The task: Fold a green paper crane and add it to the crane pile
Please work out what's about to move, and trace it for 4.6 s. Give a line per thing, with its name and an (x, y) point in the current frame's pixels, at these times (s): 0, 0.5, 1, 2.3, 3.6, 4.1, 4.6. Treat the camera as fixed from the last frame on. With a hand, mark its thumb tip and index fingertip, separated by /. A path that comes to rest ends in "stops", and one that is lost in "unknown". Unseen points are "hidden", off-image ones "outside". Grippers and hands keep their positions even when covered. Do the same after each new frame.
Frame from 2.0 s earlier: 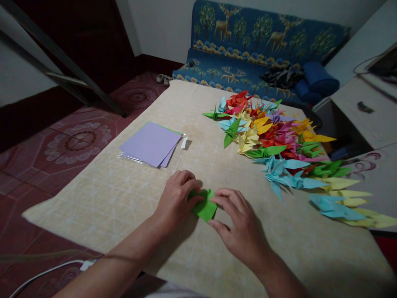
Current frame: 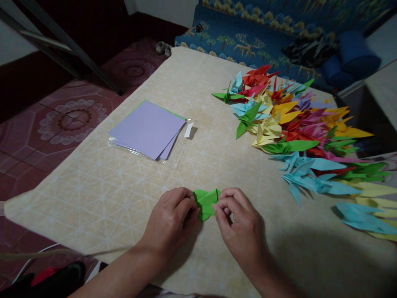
partly folded green origami paper: (207, 203) (209, 203) (212, 195) (224, 194) (220, 196) (230, 190) (224, 188)
left hand: (195, 206)/(197, 212) (191, 207)/(198, 211) (177, 191)/(175, 175) (225, 169)/(216, 169) (219, 166)/(209, 176) (231, 178)/(218, 161) (224, 176)/(218, 170)
right hand: (219, 205)/(218, 211) (219, 202)/(219, 186) (219, 201)/(228, 206) (221, 193)/(224, 194) (218, 196)/(221, 198) (228, 189)/(230, 192) (238, 193)/(241, 178)

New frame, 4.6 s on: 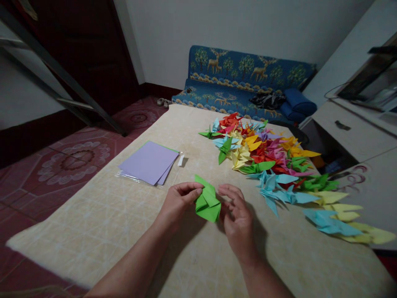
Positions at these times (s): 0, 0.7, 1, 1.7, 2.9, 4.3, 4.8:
partly folded green origami paper: (208, 201) (211, 193) (211, 193) (213, 195) (211, 195) (219, 211) (213, 199)
left hand: (206, 190)/(203, 188) (213, 193)/(195, 175) (210, 189)/(194, 171) (212, 191)/(208, 184) (208, 189)/(206, 185) (219, 204)/(219, 198) (209, 193)/(209, 188)
right hand: (219, 204)/(219, 191) (216, 198)/(226, 189) (221, 196)/(224, 193) (228, 199)/(228, 191) (226, 201)/(227, 192) (228, 195)/(225, 203) unknown

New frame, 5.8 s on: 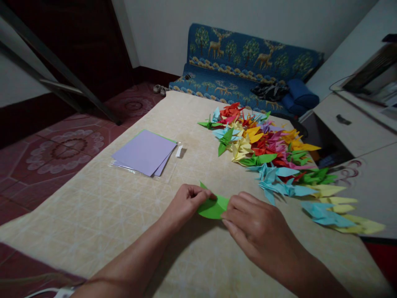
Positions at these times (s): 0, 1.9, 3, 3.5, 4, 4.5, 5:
partly folded green origami paper: (213, 206) (223, 208) (225, 201) (225, 211) (227, 213) (225, 212) (224, 212)
left hand: (214, 192)/(216, 201) (215, 190)/(219, 182) (208, 185)/(221, 189) (218, 197)/(224, 193) (224, 200)/(226, 196) (226, 206)/(226, 197) (222, 205)/(226, 195)
right hand: (227, 217)/(224, 225) (227, 199)/(222, 185) (226, 200)/(225, 195) (221, 205)/(222, 198) (222, 203)/(223, 199) (226, 207)/(223, 199) (224, 206)/(223, 198)

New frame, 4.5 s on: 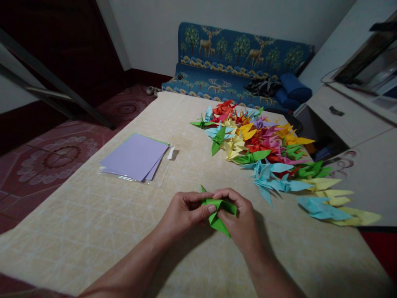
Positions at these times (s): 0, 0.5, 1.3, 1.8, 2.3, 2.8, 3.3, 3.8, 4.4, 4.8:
partly folded green origami paper: (218, 214) (218, 213) (217, 214) (214, 214) (213, 217) (217, 215) (219, 218) (218, 215) (218, 222) (208, 190)
left hand: (218, 208)/(219, 198) (215, 207)/(220, 196) (212, 205)/(220, 197) (208, 206)/(217, 197) (210, 210)/(222, 204) (218, 206)/(211, 219) (214, 214)/(207, 224) (216, 207)/(205, 221) (217, 212)/(206, 226) (204, 189)/(207, 194)
right hand: (219, 208)/(216, 200) (217, 207)/(216, 199) (216, 205)/(216, 203) (211, 202)/(209, 202) (210, 202)/(207, 203) (212, 197)/(216, 205) (220, 191)/(214, 195) (211, 203)/(214, 194) (219, 193)/(217, 206) (226, 201)/(227, 198)

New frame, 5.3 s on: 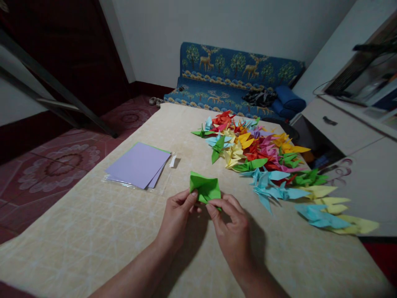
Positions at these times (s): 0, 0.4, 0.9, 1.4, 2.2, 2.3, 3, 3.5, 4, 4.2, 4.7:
partly folded green origami paper: (205, 189) (205, 190) (205, 193) (200, 202) (201, 210) (200, 211) (200, 211) (199, 211) (200, 214) stops
left hand: (201, 192)/(204, 198) (201, 192)/(204, 198) (201, 192)/(202, 197) (205, 195)/(205, 198) (211, 202)/(209, 205) (212, 203)/(209, 204) (210, 201)/(206, 206) (211, 203)/(207, 206) (207, 204)/(205, 207) (207, 205)/(206, 210) (215, 207)/(209, 212)
right hand: (211, 205)/(208, 207) (211, 203)/(213, 213) (205, 207)/(212, 221) (223, 203)/(224, 199) (216, 202)/(210, 204) (214, 203)/(210, 205) (206, 208)/(209, 207) (209, 206)/(209, 211) (207, 208)/(210, 212) (208, 208)/(213, 215) (210, 212)/(212, 216)

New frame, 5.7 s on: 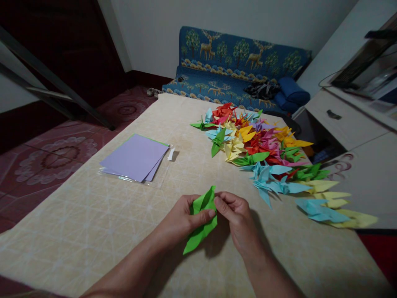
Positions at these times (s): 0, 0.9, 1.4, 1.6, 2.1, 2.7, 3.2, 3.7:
partly folded green origami paper: (202, 219) (205, 221) (208, 230) (205, 223) (205, 223) (211, 229) (210, 222) (209, 222)
left hand: (221, 215)/(212, 219) (211, 213)/(209, 220) (220, 225)/(209, 227) (222, 220)/(213, 221) (222, 217)/(210, 221) (228, 225)/(216, 229) (213, 200)/(215, 215) (207, 194)/(206, 215)
right hand: (214, 198)/(211, 204) (218, 195)/(213, 194) (220, 190)/(223, 201) (222, 188)/(218, 194) (215, 194)/(211, 200) (225, 192)/(228, 208) (219, 193)/(217, 197) (217, 195)/(217, 199)

